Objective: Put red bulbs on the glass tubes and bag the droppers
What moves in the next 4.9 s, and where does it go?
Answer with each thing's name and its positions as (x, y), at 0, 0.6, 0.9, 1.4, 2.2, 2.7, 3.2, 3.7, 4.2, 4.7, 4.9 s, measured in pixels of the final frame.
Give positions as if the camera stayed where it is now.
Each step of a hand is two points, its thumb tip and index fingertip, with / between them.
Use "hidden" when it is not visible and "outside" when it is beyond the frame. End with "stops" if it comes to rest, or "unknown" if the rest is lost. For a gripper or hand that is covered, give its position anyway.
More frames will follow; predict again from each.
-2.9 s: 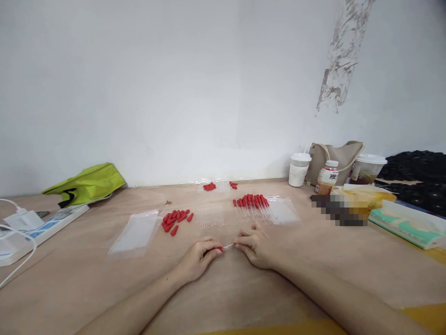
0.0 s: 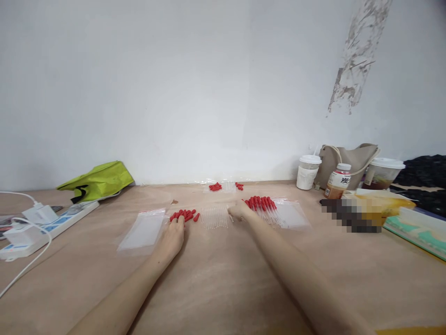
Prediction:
red rubber bulb: hidden (227, 241) (221, 237) (215, 239) (217, 242) (221, 242) (225, 250) (222, 245) (223, 251) (223, 252) (227, 247)
clear glass tube: hidden (241, 234) (238, 240) (240, 239) (238, 241) (236, 242) (236, 250) (236, 245) (237, 249) stops
left hand: (182, 226)/(186, 225) (226, 240)/(223, 239) (222, 238)/(227, 230) (221, 239)/(224, 236) (222, 235)/(215, 238) (225, 242)/(218, 239) (230, 249)/(233, 251) (228, 249)/(228, 249) (231, 254)/(230, 262) (230, 251)/(227, 263) (227, 251)/(234, 249)

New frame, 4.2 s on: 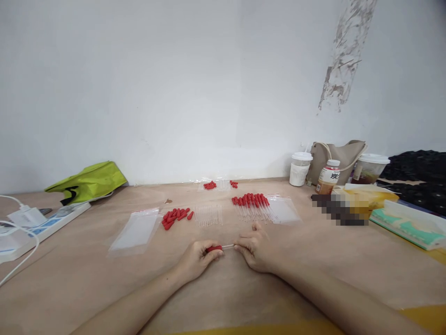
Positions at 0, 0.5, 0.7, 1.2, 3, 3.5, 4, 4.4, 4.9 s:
red rubber bulb: (215, 248) (216, 249) (220, 244) (238, 195) (235, 198) hidden hidden hidden hidden
clear glass tube: (229, 246) (229, 248) (227, 246) (242, 204) hidden hidden hidden hidden hidden
red rubber bulb: (190, 215) (190, 215) (190, 215) (190, 215) (201, 216) (222, 243) (225, 242) (228, 248) (227, 248)
clear glass tube: hidden hidden hidden hidden (230, 215) (243, 232) (239, 242) (238, 247) (236, 247)
left hand: (223, 251)/(222, 258) (223, 248)/(219, 260) (219, 248)/(226, 246) (211, 240)/(212, 223) (195, 221)/(198, 218) (226, 246)/(225, 246) (226, 245)/(228, 247) (229, 249)/(233, 254) (230, 250)/(232, 254)
right hand: (238, 246)/(239, 253) (236, 246)/(237, 253) (234, 248)/(236, 254) (243, 205)/(245, 213) (227, 205)/(229, 206) (253, 235)/(245, 235) (250, 243)/(242, 243) (248, 246)/(238, 244) (248, 247)/(236, 245)

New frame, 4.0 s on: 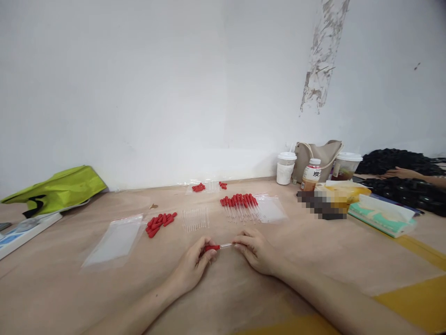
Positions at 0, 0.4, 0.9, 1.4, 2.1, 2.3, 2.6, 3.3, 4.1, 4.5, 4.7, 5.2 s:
red rubber bulb: (213, 248) (216, 253) (214, 254) (210, 260) (213, 254) (225, 215) (227, 199) hidden hidden hidden hidden hidden
clear glass tube: (227, 246) (226, 251) (224, 251) (224, 257) (222, 253) (234, 223) (230, 210) hidden hidden hidden hidden hidden
red rubber bulb: hidden hidden hidden hidden hidden hidden hidden hidden hidden (183, 224) (201, 244) (204, 240)
clear glass tube: hidden hidden hidden hidden hidden hidden hidden (210, 222) (241, 223) (242, 226) (227, 235) (217, 238)
left hand: (214, 250)/(217, 251) (218, 254)/(222, 259) (218, 255)/(220, 259) (218, 260)/(218, 264) (210, 255)/(218, 245) (202, 248)/(203, 245) (203, 251)/(193, 260) (203, 252)/(194, 260) (175, 217)/(171, 216) (187, 226)/(188, 228) (197, 242)/(203, 242) (204, 242)/(209, 242)
right hand: (238, 246)/(231, 247) (236, 249)/(226, 248) (236, 250)/(225, 249) (234, 258)/(234, 266) (231, 256)/(230, 260) (238, 227)/(237, 233) (233, 205)/(235, 210) (212, 216)/(215, 208) (248, 231)/(242, 227) (249, 231)/(243, 230) (238, 236)/(232, 237) (228, 240)/(222, 242)

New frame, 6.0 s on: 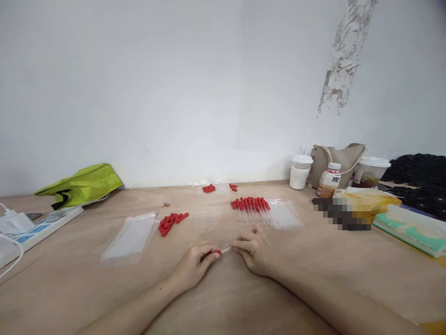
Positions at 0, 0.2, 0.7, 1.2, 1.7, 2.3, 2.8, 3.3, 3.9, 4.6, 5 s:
red rubber bulb: (217, 252) (214, 254) (214, 260) (214, 251) (233, 198) (231, 206) hidden hidden hidden hidden hidden
clear glass tube: (226, 249) (226, 252) (226, 258) (226, 253) (239, 209) hidden hidden hidden hidden hidden hidden
clear glass tube: hidden hidden hidden hidden hidden hidden hidden (215, 219) (246, 225) (248, 230) (233, 241)
left hand: (219, 253)/(223, 257) (220, 255)/(222, 259) (221, 260)/(224, 263) (214, 254)/(220, 250) (212, 252)/(214, 253) (212, 252)/(213, 253) (211, 253)/(213, 254) (194, 229)/(193, 232) (188, 212)/(187, 211) (220, 243)/(213, 243) (219, 243)/(223, 247)
right hand: (239, 247)/(230, 250) (238, 250)/(234, 255) (233, 257)/(235, 265) (235, 255)/(235, 257) (239, 207)/(241, 219) (233, 214)/(235, 218) (217, 217)/(220, 211) (217, 217)/(217, 212) (252, 231)/(248, 229) (254, 232)/(249, 231) (243, 241)/(238, 244)

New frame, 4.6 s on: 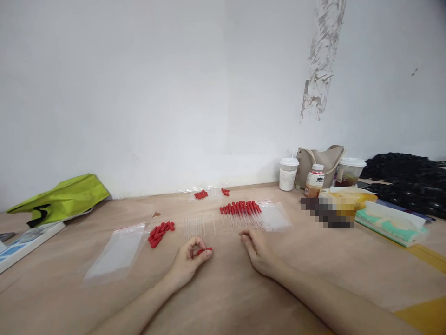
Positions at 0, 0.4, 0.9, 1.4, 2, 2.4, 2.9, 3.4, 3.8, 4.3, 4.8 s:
red rubber bulb: (206, 250) (210, 248) (210, 252) (211, 256) (209, 263) (209, 255) (223, 203) (222, 210) hidden hidden hidden
clear glass tube: (240, 234) (226, 247) (222, 251) (222, 254) (221, 259) (221, 255) (227, 212) hidden hidden hidden hidden
left hand: (212, 249)/(206, 250) (212, 250)/(215, 253) (215, 254)/(218, 257) (215, 257)/(218, 260) (216, 262)/(217, 265) (212, 258)/(215, 251) (206, 253)/(205, 254) (207, 253)/(207, 257) (207, 252)/(205, 257) (174, 223)/(172, 225) (173, 219)/(166, 222)
right hand: (245, 236)/(241, 235) (235, 246)/(230, 249) (232, 251)/(225, 253) (231, 253)/(229, 260) (229, 258)/(230, 264) (232, 259)/(232, 260) (229, 212)/(229, 219) (225, 216)/(229, 222) (220, 220)/(223, 222) (225, 222)/(226, 223) (250, 232)/(251, 234)

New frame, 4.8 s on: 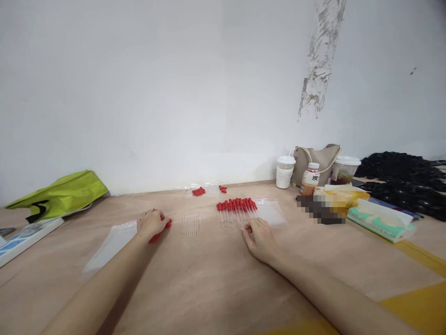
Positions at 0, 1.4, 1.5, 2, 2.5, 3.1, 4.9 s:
red rubber bulb: hidden (208, 245) (209, 246) (212, 252) (209, 257) (207, 251) hidden
clear glass tube: (243, 227) (223, 245) (223, 245) (221, 250) (221, 254) (218, 251) hidden
left hand: (170, 216)/(164, 219) (210, 247)/(211, 249) (211, 248)/(212, 250) (216, 254)/(217, 264) (217, 257)/(215, 265) (212, 254)/(216, 255) (172, 219)/(169, 217)
right hand: (245, 229)/(246, 231) (233, 246)/(228, 247) (232, 247)/(227, 248) (230, 250)/(223, 250) (232, 252)/(227, 256) (226, 256)/(224, 263) unknown

